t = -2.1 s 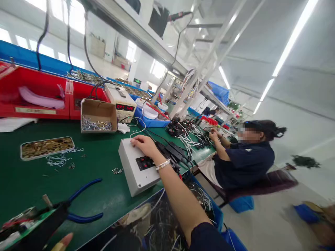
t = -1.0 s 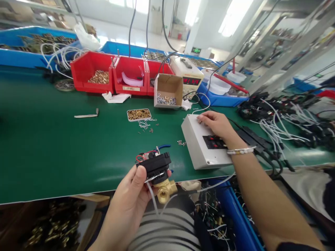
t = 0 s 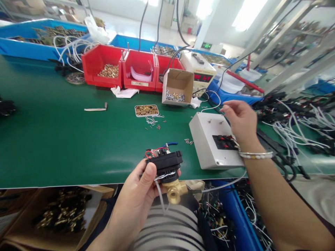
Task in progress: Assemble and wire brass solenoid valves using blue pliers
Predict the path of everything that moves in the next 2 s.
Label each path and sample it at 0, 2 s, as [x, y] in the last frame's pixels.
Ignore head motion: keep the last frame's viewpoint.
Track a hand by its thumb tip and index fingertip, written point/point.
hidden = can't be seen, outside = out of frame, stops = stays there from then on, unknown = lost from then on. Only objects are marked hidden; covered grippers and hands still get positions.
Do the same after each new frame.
white test cable with black connector: [226, 185] [234, 189]
left hand: [153, 161]/[163, 156] [189, 194]/[190, 196]
right hand: [223, 108]/[222, 106] [300, 237]/[289, 230]

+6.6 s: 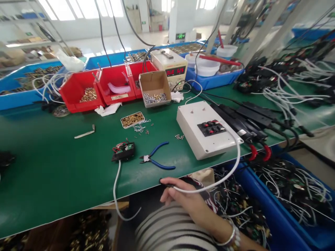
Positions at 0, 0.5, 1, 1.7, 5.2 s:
white test cable with black connector: [232, 171] [248, 175] [250, 163] [248, 162] hidden
right hand: [169, 189]/[161, 183] [190, 189]/[177, 180] [204, 180]/[193, 186] [209, 177]/[195, 182] unknown

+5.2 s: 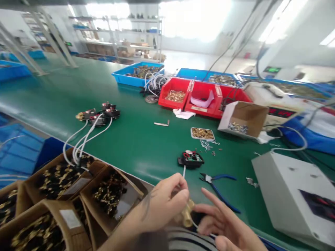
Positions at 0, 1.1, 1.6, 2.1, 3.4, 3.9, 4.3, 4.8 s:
black actuator with circuit board and white lead: [191, 160] [191, 160] [191, 161] [183, 151] [232, 192] [246, 215] [248, 220] [263, 233]
brass valve body with black collar: [188, 214] [250, 249] [258, 250] [246, 236] [253, 233] outside outside outside
left hand: [184, 190]/[183, 196] [234, 217]/[233, 235] [207, 178]/[196, 170] [201, 160]/[193, 148] [255, 247]/[231, 181] outside/[253, 205] outside/[271, 216] outside/[279, 225]

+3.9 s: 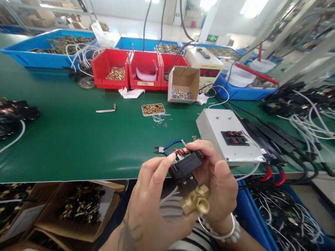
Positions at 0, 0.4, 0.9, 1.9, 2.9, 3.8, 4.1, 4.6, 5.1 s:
black actuator with circuit board and white lead: [185, 165] [185, 169] [190, 174] [154, 150] [159, 150] [156, 152] [157, 150] [157, 149] [161, 149]
brass valve body with black collar: [196, 200] [199, 200] [199, 207] [157, 164] [161, 165] [160, 166] [157, 165] [159, 164] [162, 164]
blue-handled pliers: [167, 147] [167, 147] [167, 147] [167, 147] [167, 147] [167, 147] [167, 147] [202, 122] [244, 110]
left hand: [188, 199]/[175, 157] [194, 200]/[182, 161] [197, 203]/[181, 166] [156, 166]/[143, 145] [162, 167]/[149, 142] [161, 169]/[148, 142] [158, 167]/[145, 142] [160, 167]/[148, 143] [163, 167]/[151, 142]
right hand: [224, 159]/[190, 148] [218, 146]/[188, 153] [272, 162]/[195, 158] [157, 117]/[154, 118] [162, 149]/[157, 150] [158, 149]/[151, 144] [169, 167]/[169, 140] [195, 137]/[193, 135] [210, 126]/[207, 110]

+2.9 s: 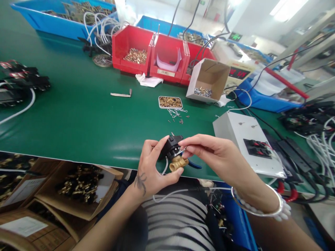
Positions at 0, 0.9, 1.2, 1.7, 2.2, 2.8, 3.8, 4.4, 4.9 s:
black actuator with circuit board and white lead: [172, 146] [168, 147] [169, 146] [170, 145] [173, 146] [176, 148] [174, 150] [175, 149] [180, 146]
brass valve body with black collar: [178, 163] [177, 164] [174, 162] [177, 162] [180, 163] [182, 166] [182, 167] [182, 166] [186, 166]
blue-handled pliers: [193, 164] [193, 164] [193, 164] [246, 127] hidden [207, 153] [210, 149] [200, 153] [196, 149]
small metal retaining clip: [180, 152] [173, 152] [172, 151] [173, 150] [176, 150] [178, 154] [177, 154] [178, 153] [182, 153]
left hand: [178, 166]/[168, 137] [177, 167]/[168, 137] [174, 165]/[164, 137] [176, 165]/[167, 138] [179, 166]/[171, 138] [180, 167]/[173, 139] [180, 167]/[174, 140] [181, 168]/[174, 140] [185, 169]/[179, 148]
right hand: [187, 148]/[180, 148] [182, 147]/[175, 140] [180, 165]/[184, 138] [227, 142]/[221, 139] [255, 134]/[257, 114] [232, 135]/[231, 125] [220, 143]/[216, 140] [207, 149]/[205, 147] [192, 150]/[187, 146]

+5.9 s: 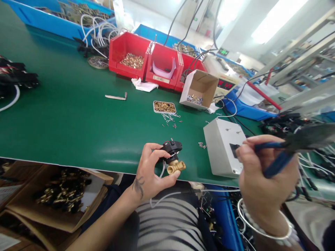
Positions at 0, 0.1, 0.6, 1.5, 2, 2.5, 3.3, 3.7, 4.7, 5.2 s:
black actuator with circuit board and white lead: [172, 149] [171, 150] [171, 151] [171, 152] [170, 152] [163, 149] [177, 158] [178, 158] [201, 175] [192, 156]
brass valve body with black collar: [176, 167] [175, 168] [176, 168] [176, 169] [176, 169] [171, 164] [192, 189] [191, 191] [222, 203] [206, 187]
blue-handled pliers: [288, 148] [194, 160] [222, 154] [191, 159] [273, 158] [203, 156] [186, 146] stops
small metal retaining clip: [174, 155] [174, 155] [174, 156] [173, 158] [174, 157] [168, 152] [190, 171] [193, 173] hidden hidden
left hand: [174, 170]/[169, 158] [174, 170]/[169, 159] [174, 170]/[168, 142] [175, 172]/[170, 144] [175, 171]/[169, 144] [168, 165]/[161, 139] [187, 182]/[189, 156] [183, 186]/[185, 167] [185, 191]/[184, 159] [185, 180]/[175, 150]
right hand: [228, 148]/[231, 143] [212, 157]/[207, 153] [210, 151]/[208, 148] [202, 153]/[199, 151] [216, 149]/[217, 147] [186, 158]/[186, 153] [197, 164]/[197, 167] [200, 166]/[200, 169] [312, 201]/[220, 156] [233, 154]/[207, 139]

